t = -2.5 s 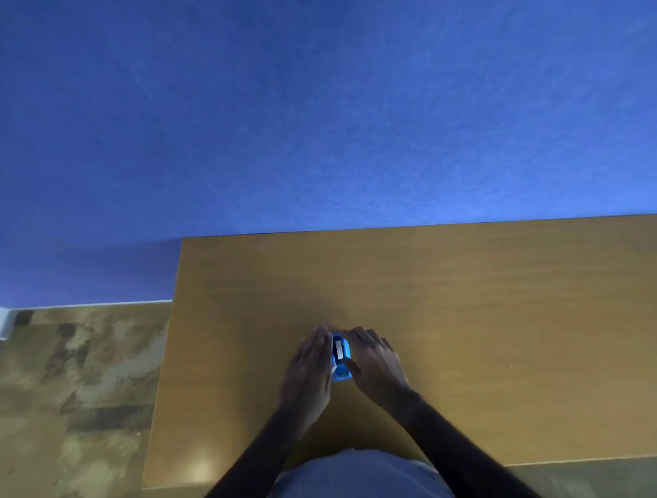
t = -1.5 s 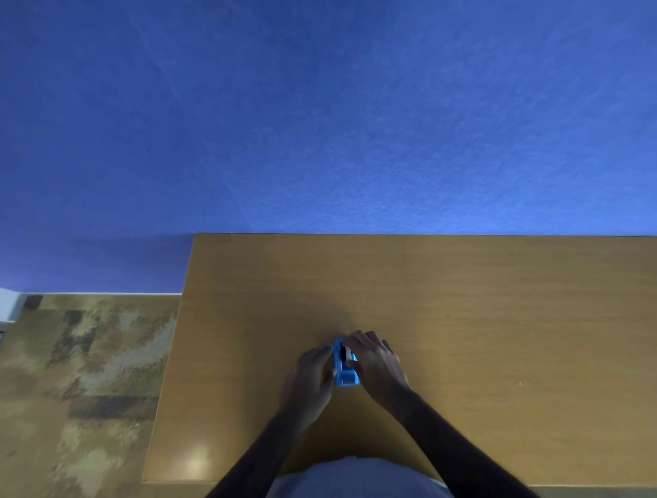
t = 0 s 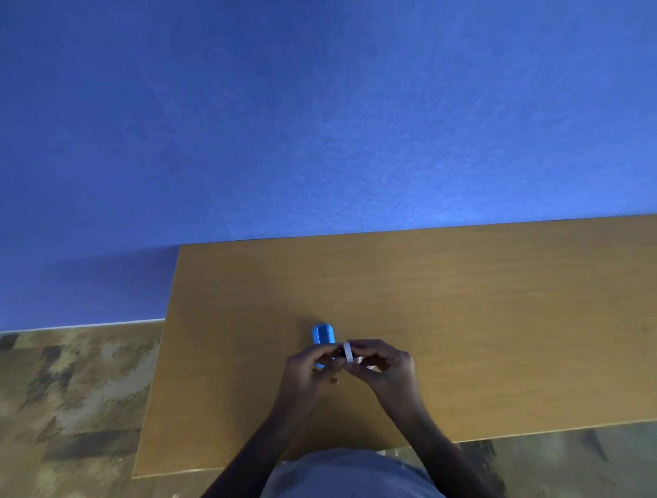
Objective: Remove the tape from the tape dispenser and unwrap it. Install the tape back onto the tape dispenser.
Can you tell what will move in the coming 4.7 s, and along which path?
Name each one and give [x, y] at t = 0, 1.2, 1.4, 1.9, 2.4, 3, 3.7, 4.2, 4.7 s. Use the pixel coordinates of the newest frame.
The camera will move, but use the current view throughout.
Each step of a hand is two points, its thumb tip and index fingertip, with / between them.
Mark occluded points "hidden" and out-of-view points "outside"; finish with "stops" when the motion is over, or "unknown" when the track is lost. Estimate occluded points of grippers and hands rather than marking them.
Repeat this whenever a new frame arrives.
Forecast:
small clear tape roll: [348, 352] [389, 353] [395, 359] [393, 363] hidden hidden hidden hidden hidden
small clear tape roll: hidden [366, 354] [366, 354] [366, 354] [364, 352] [355, 333] [346, 357] [344, 365] [346, 382]
black tape dispenser spindle: [343, 352] [343, 354] [339, 350] [338, 344] [334, 342] [336, 342] [337, 351] [334, 358] [336, 368]
left hand: [338, 360]/[345, 347] [341, 358]/[341, 351] [337, 352]/[336, 347] [334, 349]/[335, 343] [329, 346]/[330, 340] [333, 345]/[333, 338] [330, 358]/[331, 343] [327, 363]/[328, 350] [325, 370]/[332, 356]
right hand: [346, 366]/[350, 349] [390, 361]/[390, 354] [402, 373]/[395, 365] [394, 386]/[393, 369] [371, 378]/[367, 352] [348, 356]/[360, 330] [346, 357]/[344, 337] [346, 371]/[344, 365] [343, 390]/[346, 354]

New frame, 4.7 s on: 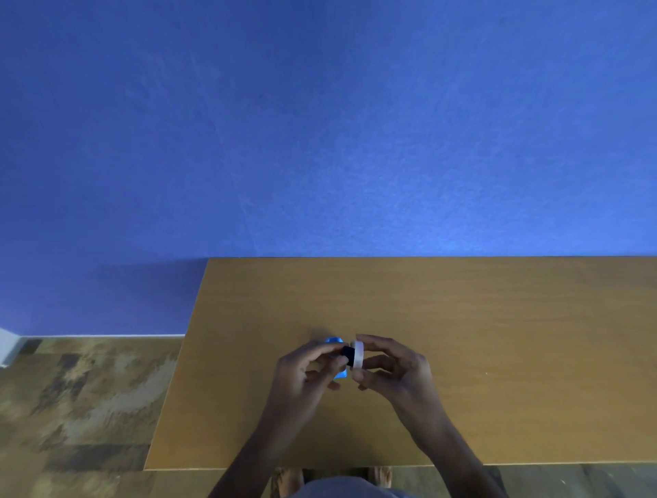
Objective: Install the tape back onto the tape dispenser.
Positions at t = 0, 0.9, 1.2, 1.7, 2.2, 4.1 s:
small clear tape roll: [357, 354] [349, 348] [347, 346] [350, 334] [339, 337] [335, 345]
black tape dispenser spindle: [348, 355] [345, 350] [343, 348] [347, 339] [337, 343] [334, 352]
left hand: [338, 356]/[345, 346] [339, 354]/[341, 346] [337, 355]/[340, 345] [318, 351]/[320, 348] [321, 347]/[322, 346] [318, 351]/[323, 342]
right hand: [354, 376]/[357, 343] [344, 367]/[349, 333] [344, 364]/[347, 334] [349, 354]/[348, 330] [341, 354]/[338, 330] [338, 363]/[347, 357]

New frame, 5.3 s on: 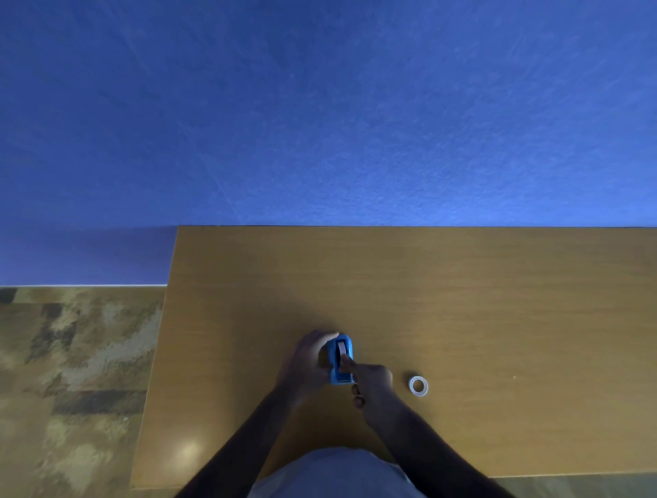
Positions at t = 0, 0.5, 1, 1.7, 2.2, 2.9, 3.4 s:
right hand: [338, 358]/[344, 376] [341, 367]/[341, 370] [344, 372]/[344, 377] [346, 389]/[344, 393] [345, 392]/[344, 398] [345, 389]/[344, 396] [350, 388]/[365, 404]

